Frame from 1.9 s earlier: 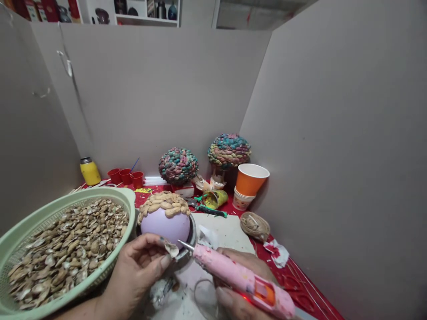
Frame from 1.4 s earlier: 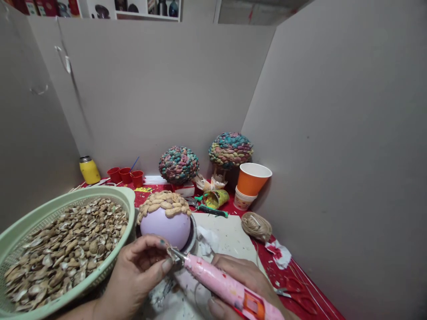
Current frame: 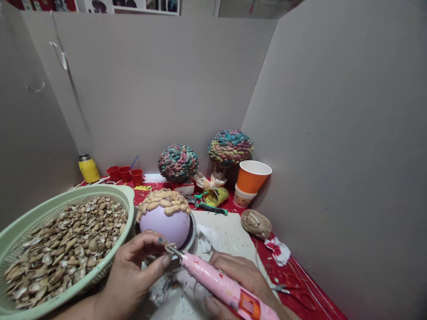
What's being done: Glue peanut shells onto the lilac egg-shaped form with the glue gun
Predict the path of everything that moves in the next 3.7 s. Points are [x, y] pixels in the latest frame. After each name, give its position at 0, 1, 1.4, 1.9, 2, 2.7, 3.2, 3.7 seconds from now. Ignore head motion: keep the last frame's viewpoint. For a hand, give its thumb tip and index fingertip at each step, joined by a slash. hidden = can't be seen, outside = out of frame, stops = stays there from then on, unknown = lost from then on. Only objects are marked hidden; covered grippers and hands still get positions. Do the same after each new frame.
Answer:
right hand: [206, 302]/[220, 299] [205, 298]/[221, 298] [206, 291]/[221, 294] [207, 288]/[223, 295] [208, 291]/[223, 296] [202, 284]/[223, 294] [208, 281]/[222, 295] [204, 282]/[222, 292]

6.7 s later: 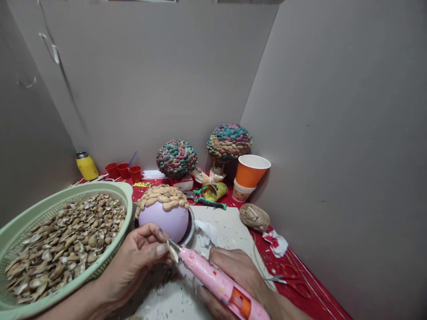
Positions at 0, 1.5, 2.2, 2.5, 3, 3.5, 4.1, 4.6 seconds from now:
peanut shell half: [172, 251] [168, 242] [165, 237] [165, 235] [164, 233] [163, 233] [167, 238] [167, 237]
left hand: [168, 245]/[164, 242] [165, 238]/[156, 233] [162, 237]/[152, 230] [162, 234]/[151, 228] [159, 230]/[150, 226] [158, 231]/[149, 226] [162, 240]/[153, 236] [160, 237]/[152, 232]

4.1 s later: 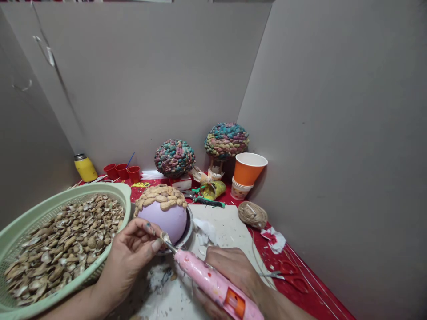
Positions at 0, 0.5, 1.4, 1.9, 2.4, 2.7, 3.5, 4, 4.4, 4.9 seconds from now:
pink glue gun: [214, 284] [214, 284] [214, 283] [215, 282] [220, 240] [225, 243] [223, 258] stops
peanut shell half: [165, 237] [164, 236] [160, 233] [157, 233] [113, 239] [128, 215] [160, 199] [161, 201] [164, 202] hidden
left hand: [159, 240]/[151, 235] [157, 236]/[150, 232] [154, 233]/[146, 230] [150, 231]/[142, 226] [106, 245]/[94, 233] [128, 218]/[123, 216] [151, 208]/[156, 209] [155, 210]/[161, 209] [155, 209]/[159, 211] [141, 189]/[144, 190]
right hand: [199, 278]/[214, 292] [198, 279]/[211, 292] [200, 275]/[211, 289] [202, 280]/[215, 293] [229, 244]/[230, 247] [236, 255]/[237, 248] [173, 203]/[164, 191] [171, 205]/[161, 197] [171, 206]/[162, 197] [171, 209]/[163, 199]

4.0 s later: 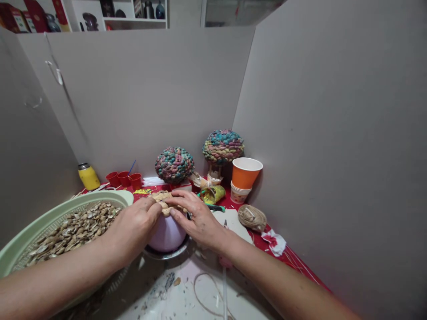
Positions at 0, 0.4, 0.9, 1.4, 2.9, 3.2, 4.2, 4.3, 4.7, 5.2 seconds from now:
left hand: [157, 215]/[163, 214] [158, 215]/[162, 216] [144, 195]/[147, 196] [155, 200]/[162, 193] [157, 202]/[163, 195] [156, 219]/[160, 193] [158, 220]/[165, 194] [158, 220]/[165, 194] [158, 223]/[164, 194] [159, 218]/[162, 193]
right hand: [172, 210]/[163, 203] [173, 211]/[164, 202] [173, 214]/[165, 204] [157, 218]/[147, 219] [174, 212]/[168, 206] [170, 218]/[167, 197] [170, 214]/[169, 194] stops

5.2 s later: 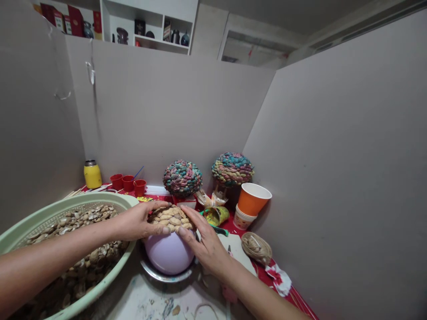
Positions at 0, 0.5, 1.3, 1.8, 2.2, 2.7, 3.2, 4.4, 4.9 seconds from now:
lilac egg-shaped form with peanut shells: [169, 241] [170, 240] [171, 239] [171, 241] [171, 240] [172, 240] [174, 239] [184, 241] [183, 247]
left hand: [170, 232]/[173, 204] [170, 233]/[175, 205] [174, 216]/[172, 202] [183, 212]/[178, 201] [176, 197]/[176, 196] [170, 191]/[171, 187] [178, 202]/[180, 205] [157, 228]/[153, 202] [149, 224]/[154, 209]
right hand: [181, 229]/[180, 206] [185, 234]/[182, 213] [193, 231]/[189, 221] [192, 232]/[185, 228] [192, 226]/[194, 196] [179, 232]/[182, 202] [194, 219]/[194, 195] [214, 242]/[217, 204] [214, 254]/[212, 212]

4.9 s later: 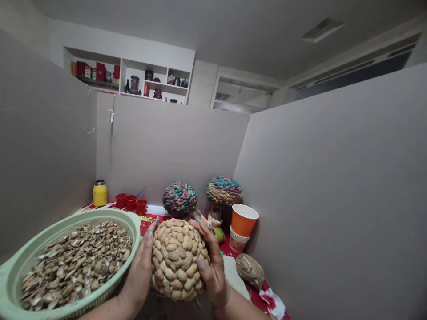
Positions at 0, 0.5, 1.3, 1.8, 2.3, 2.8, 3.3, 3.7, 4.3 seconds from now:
pink glue gun: [222, 310] [222, 310] [222, 310] [222, 310] [222, 310] [222, 310] [225, 297] [227, 302] [226, 298]
lilac egg-shaped form with peanut shells: [178, 260] [177, 245] [175, 248] [174, 254] [173, 262] [170, 267] [169, 263] stops
shallow metal bowl: [166, 286] [166, 286] [163, 282] [166, 295] [175, 293] stops
left hand: [151, 233]/[155, 223] [147, 233]/[149, 222] [142, 292]/[158, 294] [143, 319]/[162, 305] [166, 270]/[156, 234] [162, 274]/[156, 237] [157, 294]/[160, 256] outside outside
right hand: [201, 259]/[201, 225] [198, 225]/[197, 210] [193, 226]/[192, 214] [193, 228]/[191, 215] [186, 233]/[185, 221] [209, 252]/[203, 243] [234, 313]/[228, 301] outside/[229, 298] outside/[239, 314]

